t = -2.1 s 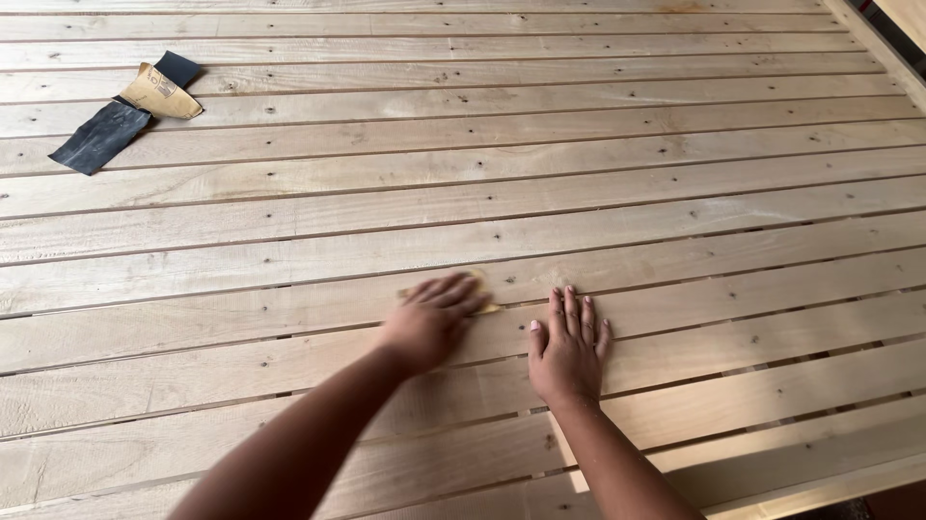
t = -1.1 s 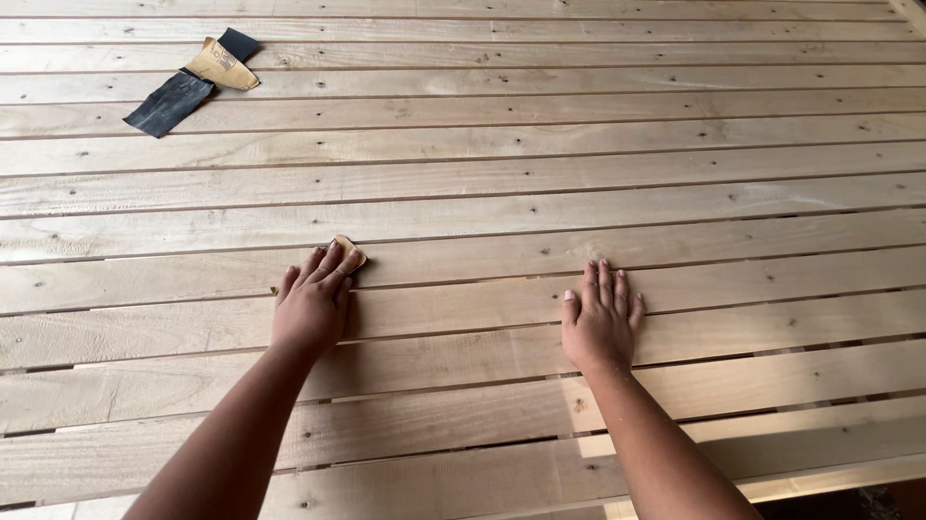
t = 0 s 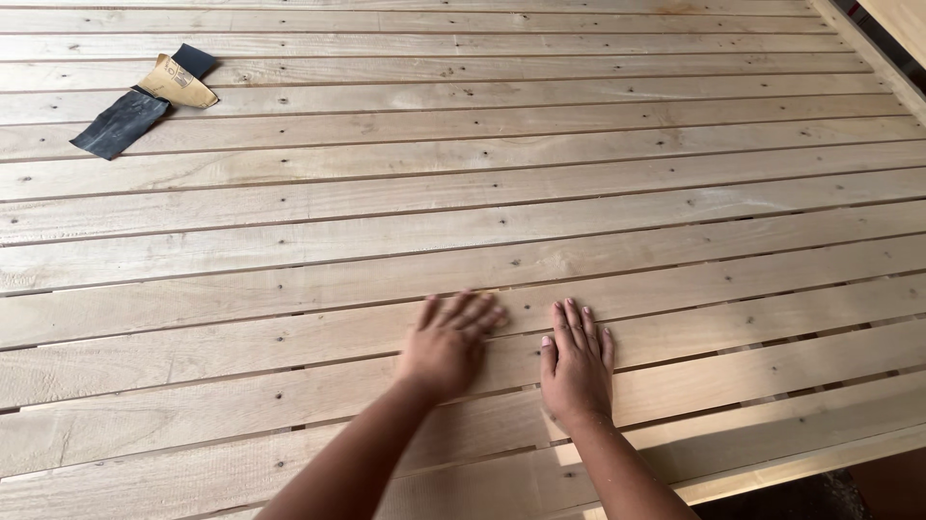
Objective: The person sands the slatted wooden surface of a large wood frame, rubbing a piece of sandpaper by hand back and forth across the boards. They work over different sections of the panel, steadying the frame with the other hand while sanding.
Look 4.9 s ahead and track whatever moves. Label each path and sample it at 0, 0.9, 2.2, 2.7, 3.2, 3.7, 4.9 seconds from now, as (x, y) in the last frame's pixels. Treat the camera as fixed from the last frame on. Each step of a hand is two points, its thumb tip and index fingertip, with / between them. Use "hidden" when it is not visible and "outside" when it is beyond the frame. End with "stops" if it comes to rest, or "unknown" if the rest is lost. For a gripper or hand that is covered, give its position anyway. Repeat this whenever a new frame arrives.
tan and black sandpaper piece: (475, 315) (555, 314) (572, 307) (358, 393) (332, 450) (314, 455) (472, 330)
left hand: (486, 339)/(498, 307) (535, 298)/(540, 294) (288, 388)/(255, 353) (206, 396)/(159, 377) (214, 395)/(165, 376) (214, 394)/(163, 376) (193, 398)/(146, 379)
right hand: (547, 340)/(559, 303) (589, 351)/(611, 325) (551, 334)/(550, 294) (349, 442)/(337, 397) (337, 465)/(312, 420) (315, 496)/(287, 452) (464, 351)/(454, 324)

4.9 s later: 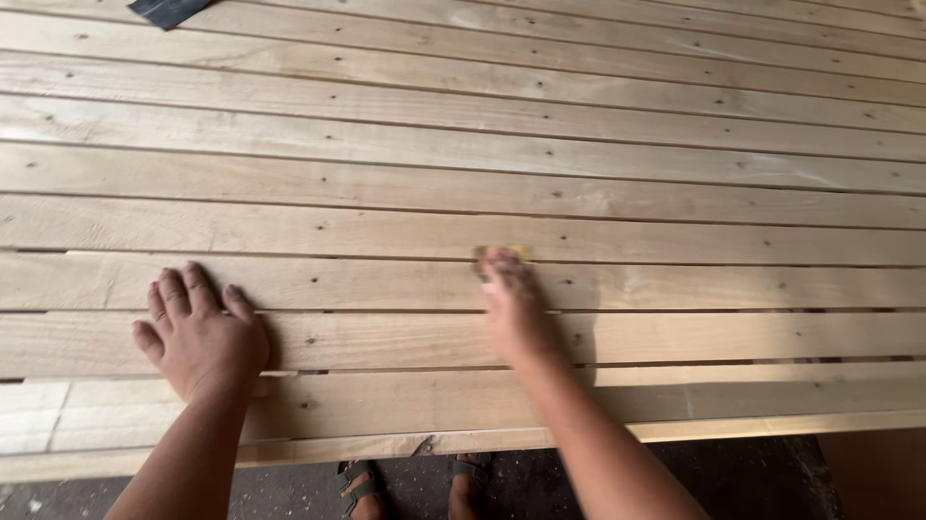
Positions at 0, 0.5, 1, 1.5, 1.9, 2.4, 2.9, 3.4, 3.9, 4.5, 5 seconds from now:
tan and black sandpaper piece: (501, 264) (324, 280) (526, 264) (529, 259) (535, 261) (531, 250) (521, 246) (522, 251) (477, 258) (519, 259) (392, 263)
right hand: (491, 284)/(484, 256) (321, 297)/(306, 267) (502, 277)/(505, 249) (509, 268)/(518, 254) (524, 286)/(527, 260) (533, 271)/(537, 260) (531, 259)/(525, 249) (531, 259)/(523, 245) (478, 260)/(470, 249) (527, 264)/(521, 254) (396, 257)/(392, 258)

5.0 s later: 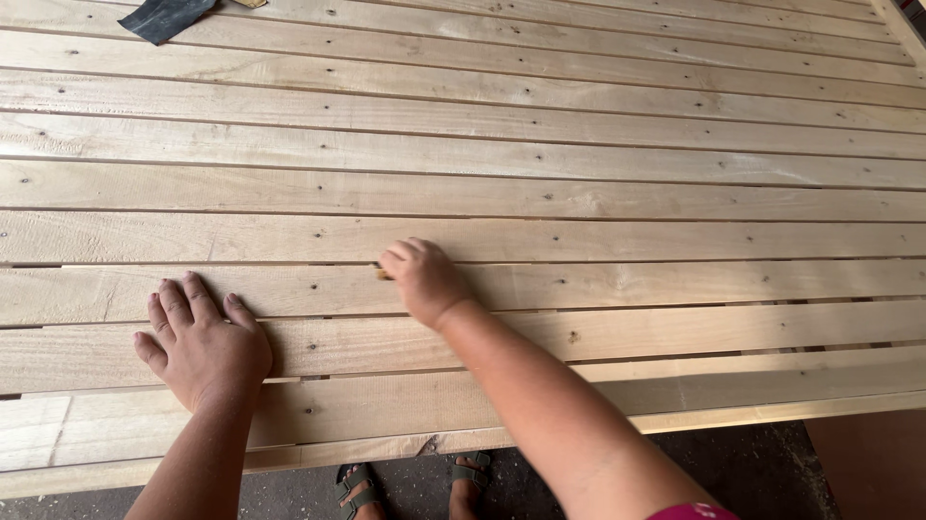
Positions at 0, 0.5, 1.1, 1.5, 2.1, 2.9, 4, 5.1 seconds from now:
tan and black sandpaper piece: (386, 269) (481, 265) (514, 253) (515, 265) (354, 281) (333, 217) (573, 231) (308, 275)
right hand: (391, 263)/(386, 264) (494, 268)/(485, 262) (519, 261)/(521, 255) (482, 293)/(505, 254) (339, 312)/(329, 272) (301, 248)/(301, 206) (532, 245)/(543, 211) (295, 321)/(283, 280)

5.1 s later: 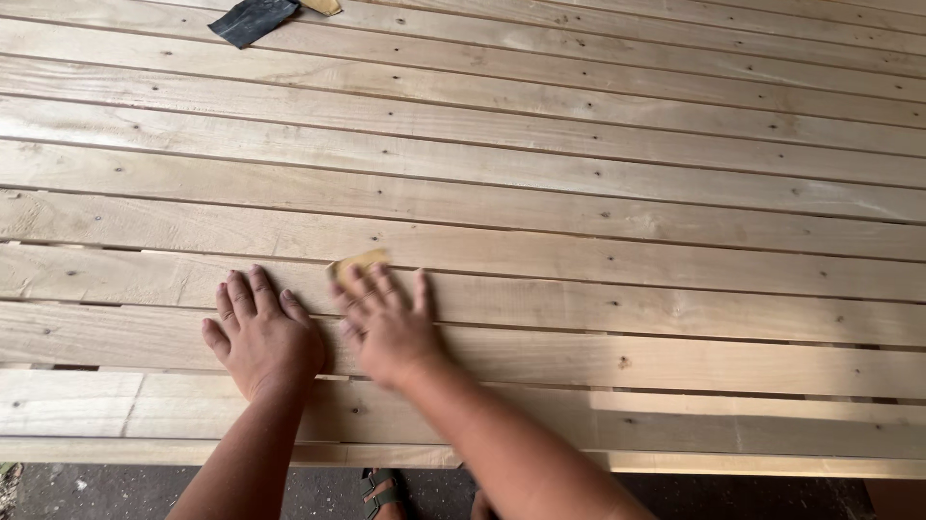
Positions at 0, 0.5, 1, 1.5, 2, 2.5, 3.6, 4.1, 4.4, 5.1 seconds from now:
tan and black sandpaper piece: (360, 277) (654, 276) (360, 328) (244, 344) (591, 319) (230, 331) (334, 275) (343, 284) (332, 334) (332, 298)
left hand: (285, 292)/(248, 265) (282, 293)/(245, 265) (323, 327)/(317, 269) (274, 398)/(319, 363) (604, 391)/(620, 352) (270, 380)/(292, 326) (377, 314)/(366, 268) (398, 332)/(374, 282) (394, 380)/(373, 321) (389, 332)/(369, 287)
right hand: (346, 321)/(336, 280) (623, 287)/(636, 250) (354, 404)/(348, 298) (616, 368)/(637, 326) (633, 376)/(655, 337) (599, 364)/(634, 328) (603, 356)/(631, 324) (605, 355)/(635, 323) (605, 352)/(635, 320) (600, 344)/(627, 316)

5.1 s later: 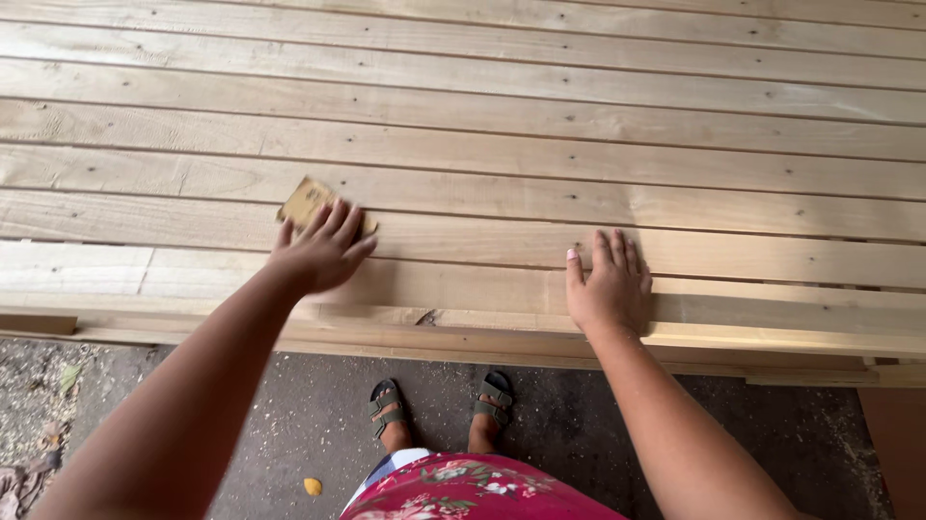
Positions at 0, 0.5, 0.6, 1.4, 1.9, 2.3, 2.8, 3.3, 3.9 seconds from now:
tan and black sandpaper piece: (321, 211) (317, 224) (284, 249) (279, 220) (484, 225) (315, 223) (533, 236) (311, 229) (368, 231)
left hand: (373, 242)/(357, 204) (355, 265)/(357, 225) (308, 294)/(322, 258) (311, 257)/(322, 226) (489, 269)/(508, 248) (332, 265)/(347, 232) (540, 279)/(562, 230) (320, 268)/(326, 217) (373, 271)/(378, 224)
right hand: (572, 253)/(601, 229) (571, 253)/(598, 231) (570, 254)/(597, 231) (575, 256)/(597, 236) (573, 261)/(597, 238) (578, 261)/(602, 237) (589, 268)/(612, 235) stops

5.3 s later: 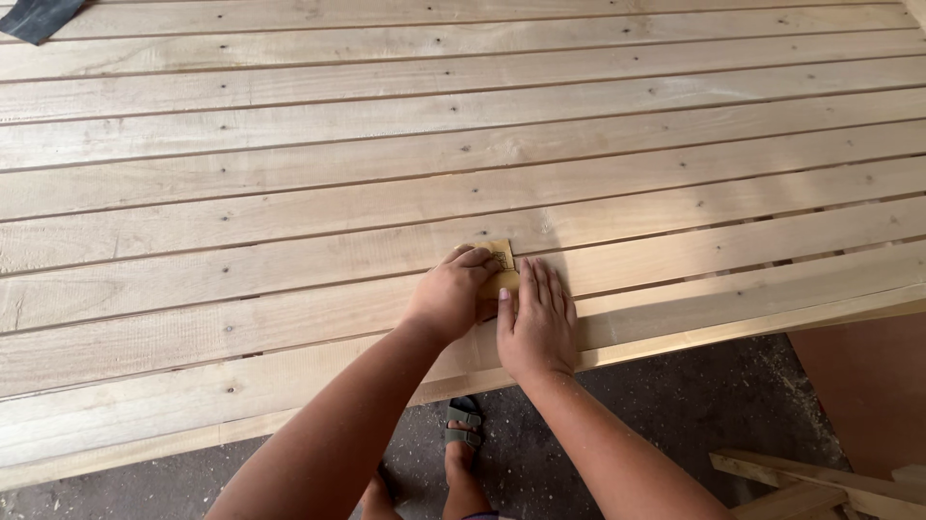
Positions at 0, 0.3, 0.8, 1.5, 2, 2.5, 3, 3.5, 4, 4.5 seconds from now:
tan and black sandpaper piece: (495, 269) (333, 298) (415, 285) (185, 344) (504, 325) (194, 373) (497, 324) (221, 371) (353, 358) (481, 343)
left hand: (499, 306)/(496, 262) (342, 341)/(333, 285) (421, 321)/(434, 279) (203, 390)/(221, 330) (515, 354)/(519, 328) (199, 417)/(222, 386) (494, 359)/(500, 329) (221, 410)/(252, 368) (327, 407)/(363, 359) (466, 394)/(495, 360)
right hand: (506, 291)/(528, 258) (508, 289)/(530, 255) (505, 288)/(529, 255) (515, 283)/(534, 250) (538, 282)/(548, 250) (536, 277)/(545, 247) (526, 282)/(527, 257) (509, 286)/(519, 261) (519, 281)/(525, 261) (517, 278)/(524, 258)

